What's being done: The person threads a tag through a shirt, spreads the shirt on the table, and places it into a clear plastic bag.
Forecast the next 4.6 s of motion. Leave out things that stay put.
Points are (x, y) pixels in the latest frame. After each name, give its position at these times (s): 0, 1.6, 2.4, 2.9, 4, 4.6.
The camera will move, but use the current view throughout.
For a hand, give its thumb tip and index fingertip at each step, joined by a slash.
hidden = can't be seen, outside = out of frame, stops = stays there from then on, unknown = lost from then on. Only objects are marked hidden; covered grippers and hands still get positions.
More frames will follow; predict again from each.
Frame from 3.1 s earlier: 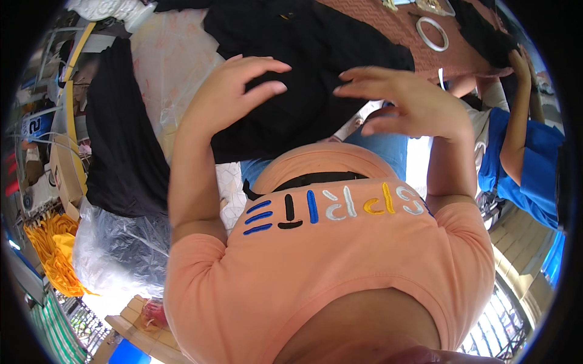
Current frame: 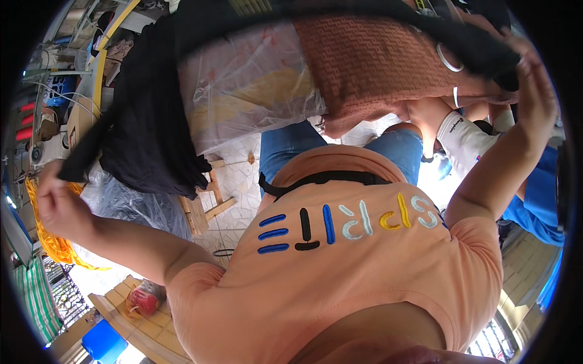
black shirt: (273, 11) (277, 67) (192, 121) (152, 133) (130, 146) (130, 146)
cardboard box with hinged lid: (80, 123) (80, 123) (80, 123) (80, 123) (80, 123) (83, 141)
left hand: (55, 175)/(55, 168) (258, 138)/(258, 108) (84, 156)/(81, 147) (118, 181)/(107, 171) unknown
right hand: (518, 55)/(512, 41) (389, 56)/(371, 38) outside outside (99, 150)/(58, 141) (228, 92)/(217, 83)

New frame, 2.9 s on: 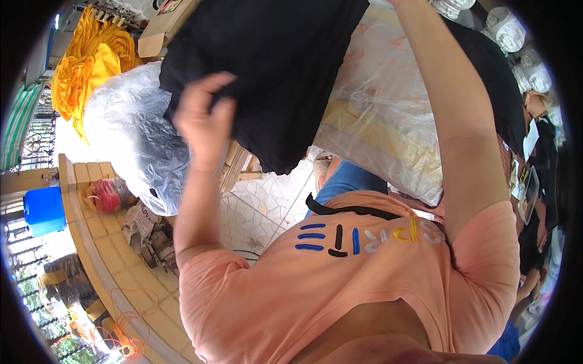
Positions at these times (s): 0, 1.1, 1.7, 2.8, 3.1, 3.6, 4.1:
cardboard box with hinged lid: (169, 23) (169, 23) (177, 16) (173, 19) (188, 22) (181, 28) (168, 34)
small black device: hidden hidden hidden (165, 37) (165, 37) (118, 51) (85, 67)
right hand: outside (501, 234)/(525, 179) (377, 109)/(374, 94) (232, 18)/outside (204, 6)/outside (202, 15)/(205, 8) (185, 23)/(193, 6)

